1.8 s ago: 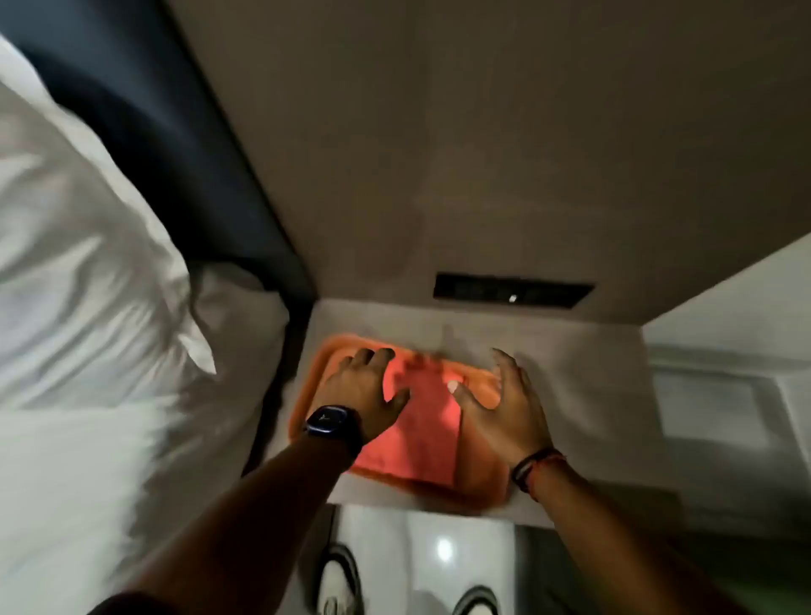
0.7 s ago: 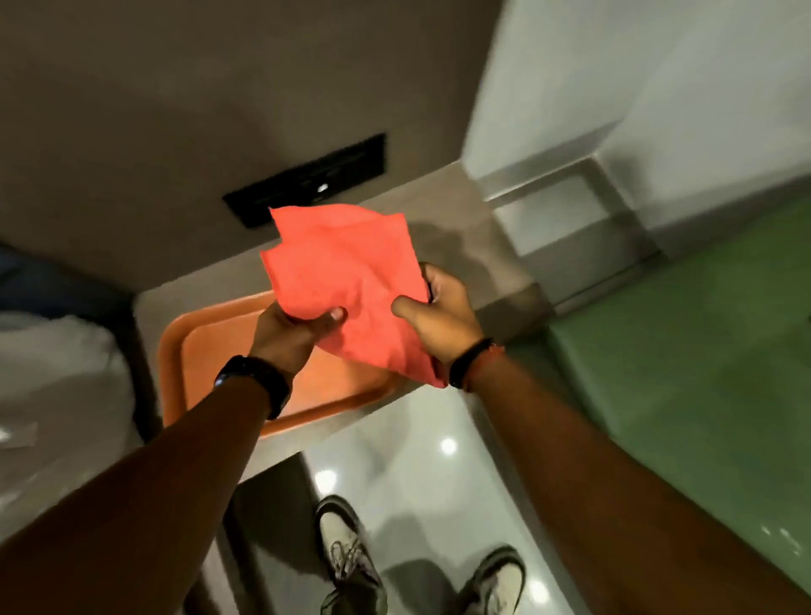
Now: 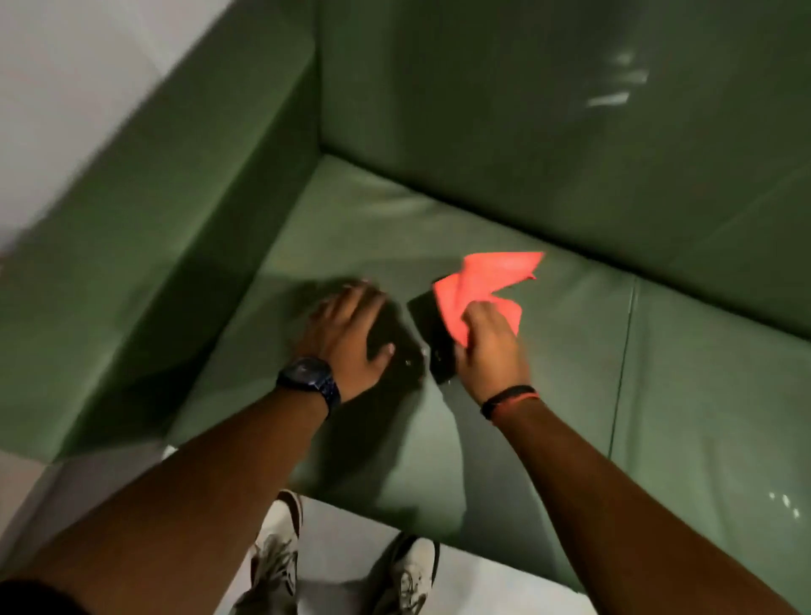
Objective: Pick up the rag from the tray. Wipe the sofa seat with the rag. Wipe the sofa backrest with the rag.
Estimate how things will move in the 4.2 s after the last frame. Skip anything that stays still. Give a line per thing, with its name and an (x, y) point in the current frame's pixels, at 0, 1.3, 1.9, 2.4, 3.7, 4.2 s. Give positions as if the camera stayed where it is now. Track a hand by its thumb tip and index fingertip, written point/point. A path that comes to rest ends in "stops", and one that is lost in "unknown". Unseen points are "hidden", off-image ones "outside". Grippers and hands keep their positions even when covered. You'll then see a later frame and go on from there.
red-orange cloth rag: (483, 292) (422, 367) (450, 368) (427, 367) (647, 59) (610, 64)
left hand: (389, 344)/(379, 286) (355, 375)/(363, 329) (362, 373)/(364, 327) (364, 383)/(361, 333) (538, 104)/outside (531, 71)/outside
right hand: (459, 348)/(459, 332) (383, 407)/(401, 366) (408, 396)/(435, 361) (383, 404)/(405, 365) (567, 90)/(625, 55) (527, 113)/(583, 66)

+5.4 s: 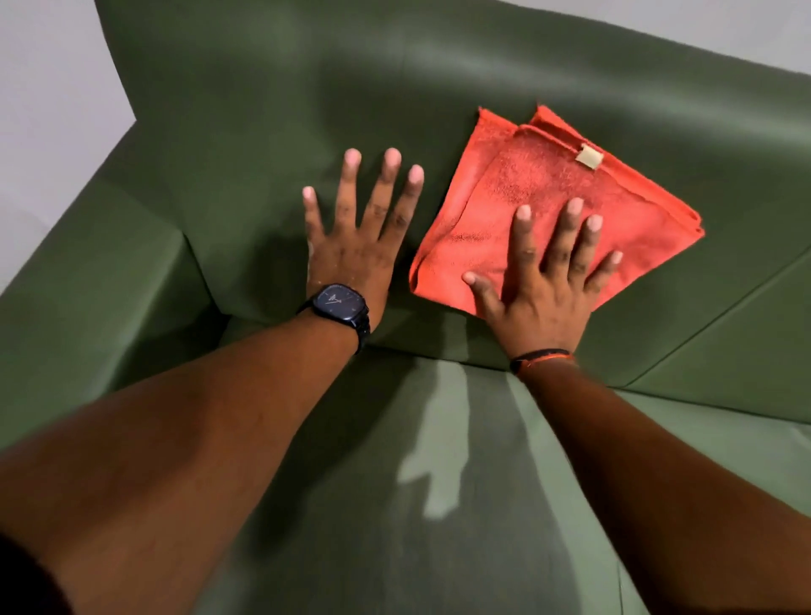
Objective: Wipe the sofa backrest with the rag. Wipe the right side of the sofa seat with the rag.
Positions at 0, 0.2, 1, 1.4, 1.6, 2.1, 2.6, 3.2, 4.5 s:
red-orange cloth rag: (549, 212) (510, 228) (479, 270) outside outside outside outside outside outside
left hand: (374, 246)/(409, 164) (384, 235)/(405, 170) (414, 241)/(410, 168) (707, 507)/(672, 411) (788, 606)/(748, 516) outside/(719, 563) outside/(721, 561) outside/(723, 570) outside
right hand: (473, 264)/(534, 203) (446, 284)/(476, 223) (481, 297)/(471, 284) outside outside outside outside outside/(796, 597) outside

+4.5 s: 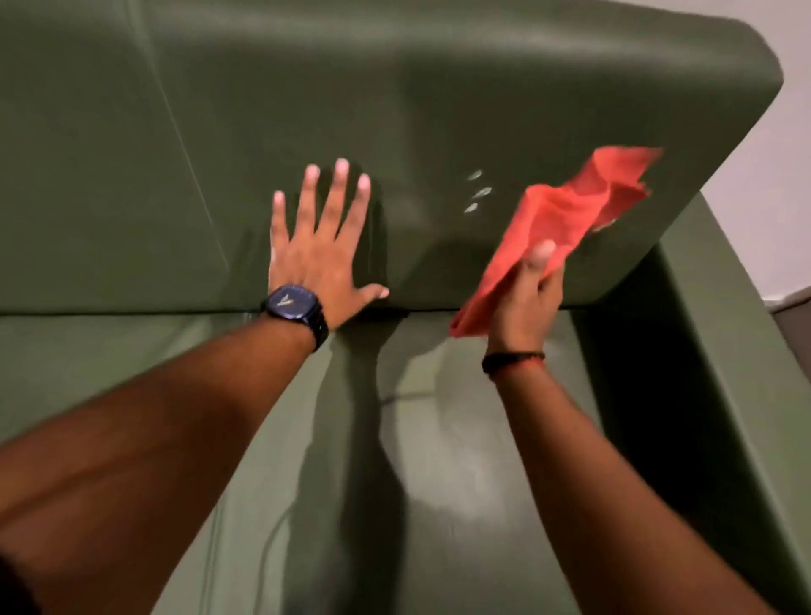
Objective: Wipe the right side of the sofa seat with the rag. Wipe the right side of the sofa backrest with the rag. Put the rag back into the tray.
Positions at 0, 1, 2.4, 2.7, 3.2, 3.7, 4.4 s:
red-orange cloth rag: (555, 231) (455, 178) (456, 345) (452, 357) (284, 436) hidden hidden
left hand: (385, 296)/(361, 179) (343, 255)/(347, 135) (372, 408)/(349, 331) (372, 405)/(347, 337) (179, 423)/(178, 391) unknown
right hand: (542, 244)/(534, 230) (404, 222)/(430, 184) (432, 351)/(439, 350) (417, 361)/(423, 359) unknown

